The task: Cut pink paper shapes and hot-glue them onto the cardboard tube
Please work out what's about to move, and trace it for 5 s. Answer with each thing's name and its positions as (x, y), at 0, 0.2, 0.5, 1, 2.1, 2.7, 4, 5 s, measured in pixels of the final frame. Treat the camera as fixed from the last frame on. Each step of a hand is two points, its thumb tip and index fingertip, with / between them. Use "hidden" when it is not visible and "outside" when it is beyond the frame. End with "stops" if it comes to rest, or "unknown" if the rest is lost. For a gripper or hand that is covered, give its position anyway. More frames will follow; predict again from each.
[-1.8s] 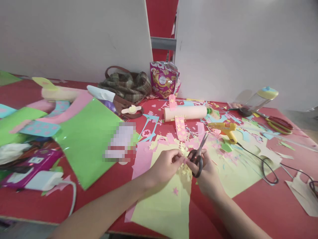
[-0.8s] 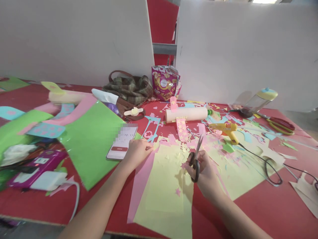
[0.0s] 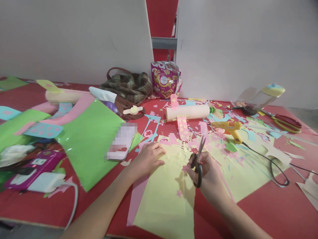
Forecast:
black-handled scissors: (198, 162) (198, 162) (201, 160) (214, 149) (211, 152) (210, 153) (211, 153) (198, 161)
small pink paper cutout: (185, 169) (185, 169) (187, 166) (199, 154) (200, 155) (198, 155) (199, 157) (189, 163)
small yellow paper scrap: hidden hidden hidden hidden (193, 155) (195, 154) (191, 150) (187, 163)
large yellow paper sheet: (167, 192) (167, 192) (170, 191) (171, 192) (173, 195) (174, 194) stops
left hand: (165, 162)/(165, 157) (169, 165)/(169, 157) (172, 168)/(170, 159) (171, 167)/(170, 157) (191, 159)/(189, 155) (194, 154)/(192, 155) (189, 146)/(189, 149) (189, 161)/(187, 161)
right hand: (187, 168)/(199, 164) (187, 170)/(200, 165) (190, 165)/(202, 163) (202, 153)/(213, 152) (201, 156)/(212, 154) (201, 155)/(211, 153) (202, 155)/(212, 154) (192, 166)/(201, 161)

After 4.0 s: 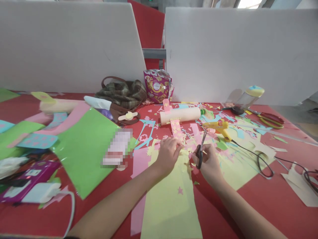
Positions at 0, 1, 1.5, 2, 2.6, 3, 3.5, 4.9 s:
black-handled scissors: (201, 151) (190, 160) stops
small pink paper cutout: (190, 156) (182, 163) (183, 163) (184, 164) (183, 165) (183, 166) (182, 164) hidden
small yellow paper scrap: (183, 150) (180, 163) (182, 165) (182, 165) (182, 165) (183, 167) (183, 165) (185, 165)
left hand: (181, 146)/(181, 150) (181, 160)/(180, 161) (186, 163)/(182, 162) (187, 165)/(182, 163) (182, 167)/(181, 159) (181, 168)/(185, 168) (180, 165)/(182, 169) (132, 138)/(115, 125)
right hand: (193, 154)/(202, 152) (185, 166)/(193, 160) (186, 165)/(193, 159) (188, 165)/(193, 159) (188, 168)/(193, 161) (189, 169)/(191, 161) (187, 167)/(193, 160) (186, 167)/(193, 160)

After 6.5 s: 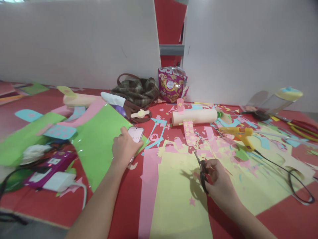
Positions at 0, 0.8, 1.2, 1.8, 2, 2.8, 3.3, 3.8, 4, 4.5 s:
black-handled scissors: (202, 171) (203, 171) (203, 172) (203, 172) (205, 171) (206, 177) stops
small pink paper cutout: hidden hidden (194, 174) (194, 177) (184, 161) (195, 152) stops
small yellow paper scrap: (197, 174) (198, 174) (194, 174) (194, 175) (186, 160) (197, 151) stops
left hand: (141, 140)/(127, 133) (144, 137)/(135, 131) (193, 180)/(195, 176) (192, 176)/(187, 189) (185, 161)/(181, 172) (195, 152)/(191, 161) (195, 154)/(190, 164) (194, 152)/(189, 163) (194, 153)/(189, 163) (196, 155)/(189, 164)
right hand: (201, 177)/(208, 171) (200, 177)/(210, 171) (197, 177)/(207, 170) (196, 180)/(207, 173) (205, 173)/(208, 172) (213, 187)/(204, 178) (213, 184)/(205, 178) (212, 186)/(205, 179) stops

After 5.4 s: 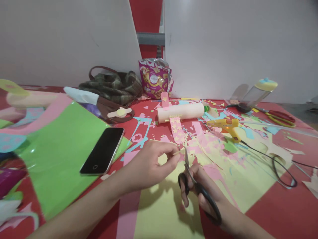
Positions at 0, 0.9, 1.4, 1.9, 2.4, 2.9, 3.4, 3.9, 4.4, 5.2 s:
small pink paper cutout: (179, 154) (177, 155) (177, 155) (178, 156) (179, 156) (181, 157) (183, 159) stops
left hand: (179, 157)/(171, 169) (177, 157)/(170, 168) (176, 159)/(170, 171) (174, 160)/(167, 169) (179, 159)/(169, 171) (182, 157)/(176, 171) (183, 157)/(175, 172) stops
right hand: (204, 201)/(192, 188) (199, 199)/(191, 191) (197, 198)/(190, 189) (196, 200)/(190, 190) (202, 200)/(192, 188) (202, 192)/(194, 188) (203, 191)/(193, 188) (204, 190)/(194, 189) (198, 190)/(191, 190) (191, 188)/(189, 189)

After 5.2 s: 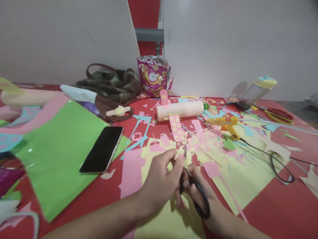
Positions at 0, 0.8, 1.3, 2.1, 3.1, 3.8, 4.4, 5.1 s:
black-handled scissors: (190, 180) (191, 177) (191, 177) (190, 180) (187, 182) (199, 167) (204, 166) (196, 168)
small pink paper cutout: (182, 157) (182, 158) (181, 158) (182, 159) (182, 160) (186, 164) (187, 172) (178, 147)
small yellow paper scrap: (182, 154) (183, 154) (182, 155) (183, 155) (184, 160) (185, 162) (186, 169) (178, 144)
left hand: (183, 157)/(176, 171) (182, 160)/(177, 172) (177, 159)/(171, 169) (183, 158)/(178, 175) (181, 160)/(174, 174) (185, 164)/(178, 174) (185, 171)/(180, 179) (179, 148)/(170, 159)
right hand: (191, 185)/(189, 186) (199, 186)/(188, 186) (195, 186)/(189, 188) (191, 186)/(189, 188) (183, 183)/(183, 186) (195, 172)/(199, 168) (189, 171)/(201, 165) (193, 175)/(196, 169)

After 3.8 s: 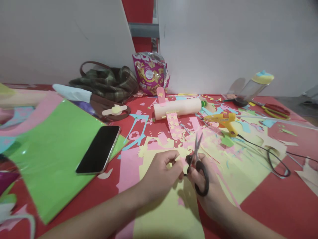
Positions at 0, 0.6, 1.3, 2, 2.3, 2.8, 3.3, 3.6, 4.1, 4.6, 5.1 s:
black-handled scissors: (196, 164) (201, 163) (193, 166) (186, 174) (186, 175) (187, 175) (186, 175) (186, 175) (186, 175) stops
small pink paper cutout: (182, 162) (184, 170) (175, 145) (177, 148) (177, 149) (177, 149) (177, 149) (177, 149) (177, 148) (175, 148) (174, 149)
small yellow paper scrap: (182, 159) (183, 167) (175, 142) (178, 146) (178, 147) (178, 147) (178, 147) (178, 147) (177, 147) (175, 146) (174, 148)
left hand: (181, 162)/(175, 172) (182, 168)/(177, 177) (175, 146)/(167, 157) (177, 150)/(169, 161) (177, 151)/(169, 162) (178, 150)/(168, 162) (177, 150)/(169, 162) (177, 151)/(169, 162) (177, 151)/(166, 162) (175, 151)/(167, 163) (175, 152)/(164, 161)
right hand: (191, 170)/(196, 165) (186, 169)/(198, 162) (190, 173)/(193, 167) (194, 188)/(187, 177) (194, 189)/(186, 178) (196, 189)/(186, 180) (196, 189)/(187, 179) (195, 189)/(186, 179) (195, 187)/(188, 179) (192, 185)/(188, 181) (190, 185)/(187, 179)

